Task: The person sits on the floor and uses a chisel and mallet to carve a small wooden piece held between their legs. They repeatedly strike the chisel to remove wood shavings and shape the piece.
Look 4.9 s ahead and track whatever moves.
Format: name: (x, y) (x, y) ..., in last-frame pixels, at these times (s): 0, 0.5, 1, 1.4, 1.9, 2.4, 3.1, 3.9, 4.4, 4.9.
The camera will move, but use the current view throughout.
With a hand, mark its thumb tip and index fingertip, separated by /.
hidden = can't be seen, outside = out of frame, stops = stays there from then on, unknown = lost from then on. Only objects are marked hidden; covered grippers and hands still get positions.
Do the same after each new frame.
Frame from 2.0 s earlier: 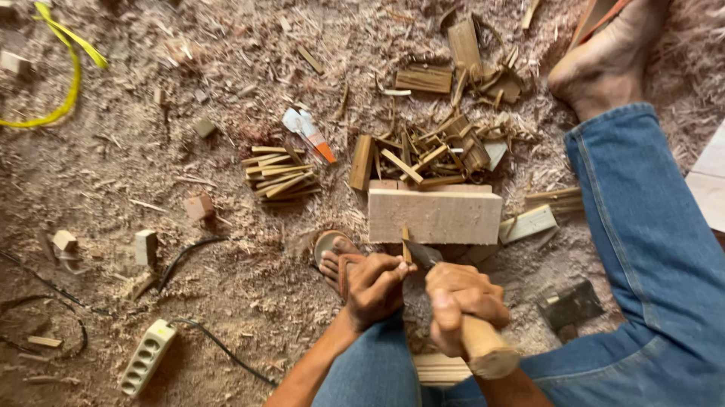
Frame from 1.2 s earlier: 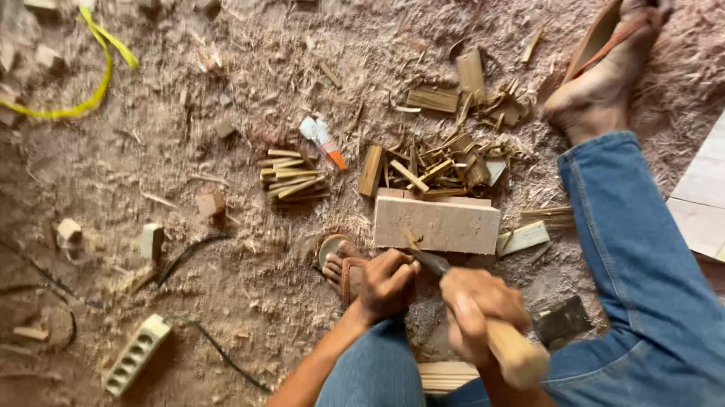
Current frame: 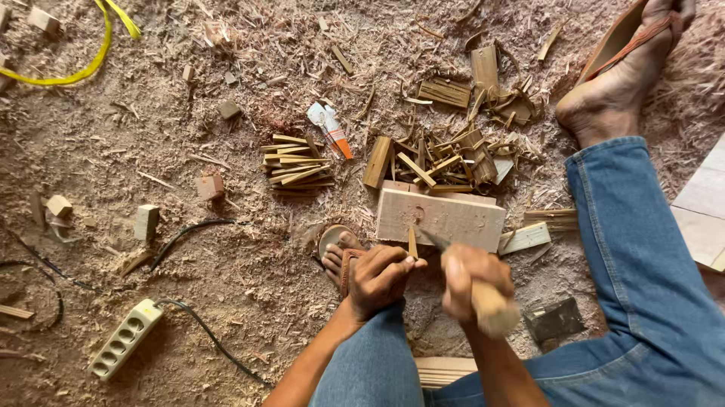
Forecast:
chisel with wooden handle: (469, 280) (473, 308) (469, 305) (474, 322) (452, 287) (459, 324) (446, 288) (445, 286) (519, 265) (541, 287)
thin wooden peg: (412, 242) (412, 242) (413, 246) (415, 252) (414, 248) (413, 245) (350, 217) (322, 190) stops
thin wooden peg: (416, 168) (416, 168) (416, 168) (416, 168) (416, 168) (416, 168) (416, 168) (417, 175) (378, 209) (434, 231)
left hand: (422, 261)/(410, 260) (423, 260)/(410, 257) (416, 263)/(415, 258) (417, 263)/(412, 262) (411, 267)/(409, 264) (414, 262)/(410, 258) (351, 209)/(356, 200) (420, 176)/(421, 170) (367, 201)/(362, 182) (412, 244)/(413, 221)
right hand: (454, 265)/(456, 277) (457, 297)/(458, 306) (450, 292)/(453, 302) (446, 286)/(453, 298) (429, 271)/(435, 287) (426, 294)/(443, 315) (426, 262)/(432, 279) (421, 255)/(433, 273) (508, 245)/(511, 258) (536, 263)/(541, 277)

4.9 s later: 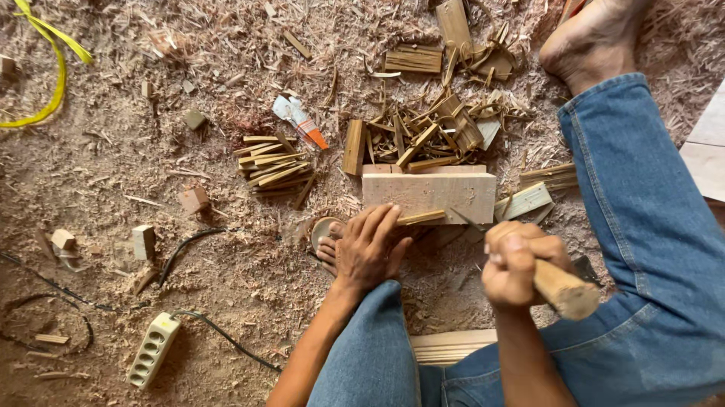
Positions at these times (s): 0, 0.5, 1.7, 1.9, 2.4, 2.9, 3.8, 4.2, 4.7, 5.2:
chisel with wooden handle: (523, 265) (520, 261) (465, 288) (462, 293) (442, 232) (466, 281) (445, 228) (469, 316) (447, 279) (462, 300)
thin wooden peg: (417, 218) (395, 224) (403, 216) (405, 227) (400, 224) (395, 215) (404, 217) (400, 222) (399, 233) (400, 224)
left hand: (397, 235)/(392, 212) (396, 240)/(389, 228) (404, 247)/(408, 241) (404, 249)/(407, 246) (410, 254)/(409, 248) (406, 247)/(405, 240) (413, 246)/(410, 234) (410, 245)/(401, 245) (408, 234)/(398, 239) (407, 245)/(401, 242)
right hand: (515, 240)/(523, 254) (502, 242)/(509, 255) (438, 282)/(448, 295) (436, 264)/(444, 275) (434, 238)/(437, 246) (445, 271)/(453, 282) (440, 247)/(448, 260) (446, 288)/(454, 298) (430, 252)/(435, 262) (438, 265)/(444, 279)

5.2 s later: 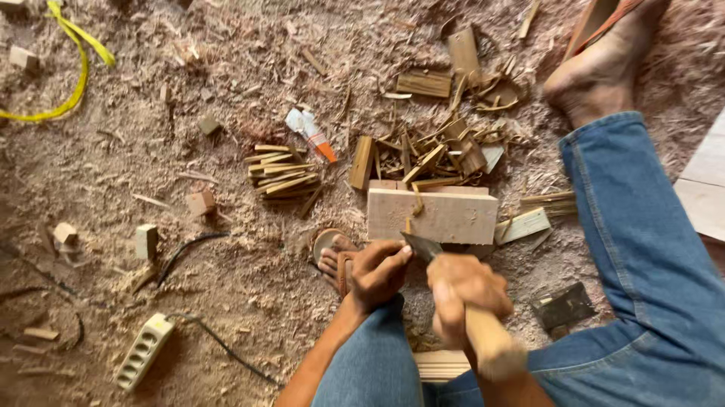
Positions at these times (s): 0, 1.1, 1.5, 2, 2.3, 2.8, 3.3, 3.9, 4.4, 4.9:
chisel with wooden handle: (467, 308) (426, 264) (431, 280) (438, 262) (438, 266) (443, 266) (443, 266) (443, 267) (447, 256) (491, 236)
thin wooden peg: (408, 232) (409, 240) (410, 242) (315, 205) (299, 167) stops
thin wooden peg: (424, 164) (424, 164) (424, 164) (424, 164) (424, 164) (424, 164) (424, 164) (432, 159) (383, 186) (396, 225)
left hand: (412, 252)/(407, 249) (411, 258)/(405, 254) (411, 254)/(406, 253) (332, 203)/(338, 203) (314, 207)/(307, 206) (309, 208)/(300, 209) (319, 183)/(303, 175) (415, 165)/(408, 165) (384, 202)/(360, 154) (396, 236)/(388, 217)
right hand: (445, 273)/(450, 286) (408, 251)/(416, 266) (413, 257)/(421, 271) (420, 243)/(428, 256) (416, 244)/(428, 258) (418, 242)/(429, 257) (421, 242)/(430, 251) (420, 238)/(430, 249) (426, 232)/(437, 242) (481, 199)/(484, 212)

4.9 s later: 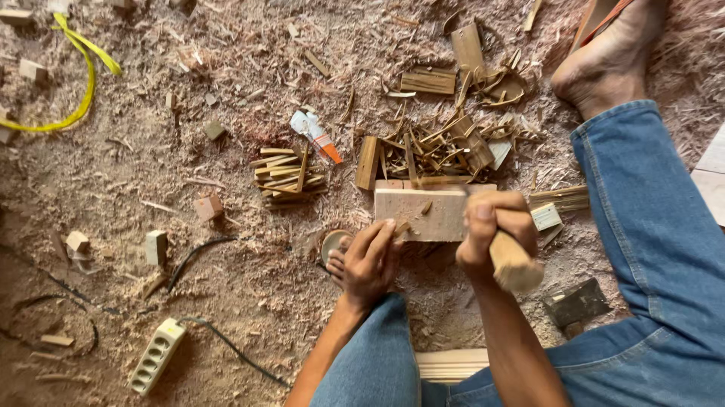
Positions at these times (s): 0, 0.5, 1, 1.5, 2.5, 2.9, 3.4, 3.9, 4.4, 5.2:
chisel with wooden handle: (495, 240) (494, 271) (464, 331) (479, 316) (465, 284) (469, 304) (453, 253) (470, 316) (480, 335) (489, 323)
thin wooden peg: (398, 231) (400, 233) (413, 230) (411, 236) (414, 243) (415, 244) (412, 249) (411, 246) (412, 242) (409, 253)
left hand: (400, 242)/(390, 223) (400, 248)/(389, 237) (409, 256)/(410, 252) (415, 253)/(414, 250) (423, 259)/(420, 254) (420, 255)/(417, 256) (424, 263)/(416, 259) (422, 261)/(414, 260) (419, 266)/(418, 261) (415, 266)/(418, 262)
right hand: (484, 203)/(487, 215) (473, 252)/(482, 263) (438, 310)/(447, 319) (455, 280)/(457, 294) (457, 260)/(445, 258) (448, 247)/(450, 257) (438, 242)/(441, 252) (456, 291)/(460, 304) (460, 308)/(467, 318) (470, 294)/(475, 301)

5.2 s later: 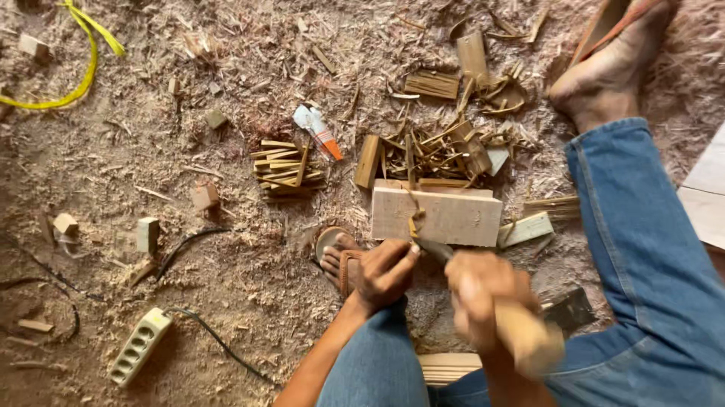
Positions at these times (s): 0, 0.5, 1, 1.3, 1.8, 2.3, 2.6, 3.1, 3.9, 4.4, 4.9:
chisel with wooden handle: (489, 303) (461, 260) (473, 319) (463, 309) (440, 254) (457, 256) (448, 269) (446, 262) (515, 253) (470, 328) (489, 301)
thin wooden peg: (412, 233) (418, 221) (410, 222) (408, 227) (411, 216) (328, 191) (277, 148) stops
thin dark wooden peg: (409, 158) (409, 158) (409, 158) (409, 158) (409, 158) (409, 158) (409, 158) (420, 155) (414, 222) (427, 222) (460, 180)
left hand: (414, 248)/(417, 244) (411, 244)/(416, 233) (409, 246)/(407, 244) (417, 242)/(407, 245) (413, 247)/(412, 243) (340, 194)/(353, 187) (364, 181)/(368, 174) (415, 143)/(410, 141) (404, 230)/(397, 216) (408, 251)/(409, 247) (405, 248)/(406, 246)
right hand: (471, 274)/(476, 282) (438, 239)/(438, 247) (451, 284)/(458, 292) (447, 279)/(450, 289) (417, 255)/(421, 260) (438, 234)/(444, 248) (427, 249)/(435, 261) (425, 238)/(435, 255) (502, 238)/(512, 251) (438, 319)/(454, 328) (460, 279)/(469, 292)

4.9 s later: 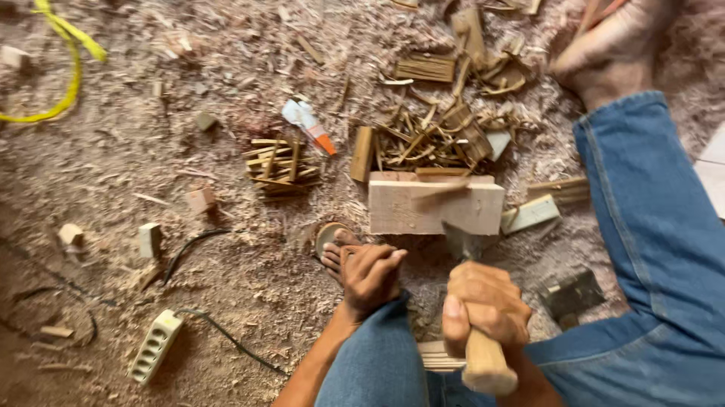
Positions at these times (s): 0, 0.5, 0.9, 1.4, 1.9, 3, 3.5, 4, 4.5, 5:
chisel with wooden handle: (476, 317) (519, 286) (526, 278) (493, 294) (456, 306) (465, 249) (468, 317) (443, 279) (458, 336) (444, 269)
thin dark wooden peg: (439, 193) (429, 183) (422, 175) (412, 226) (404, 241) (397, 241) (384, 248) (386, 257) (388, 243) (395, 251)
left hand: (399, 260)/(400, 259) (429, 164)/(427, 161) (419, 182)/(420, 171) (397, 243)/(388, 234) (414, 258)/(403, 262) (419, 259)/(406, 267) (406, 269)/(405, 262) (405, 270)/(407, 256) (407, 268)/(403, 265) (407, 262)/(402, 259)
right hand: (445, 295)/(455, 308) (499, 255)/(502, 270) (504, 249)/(509, 269) (483, 274)/(489, 289) (433, 306)/(443, 314) (444, 257)/(450, 261) (443, 294)/(450, 297) (419, 267)/(426, 278) (431, 297)/(437, 304) (428, 254)/(434, 259)

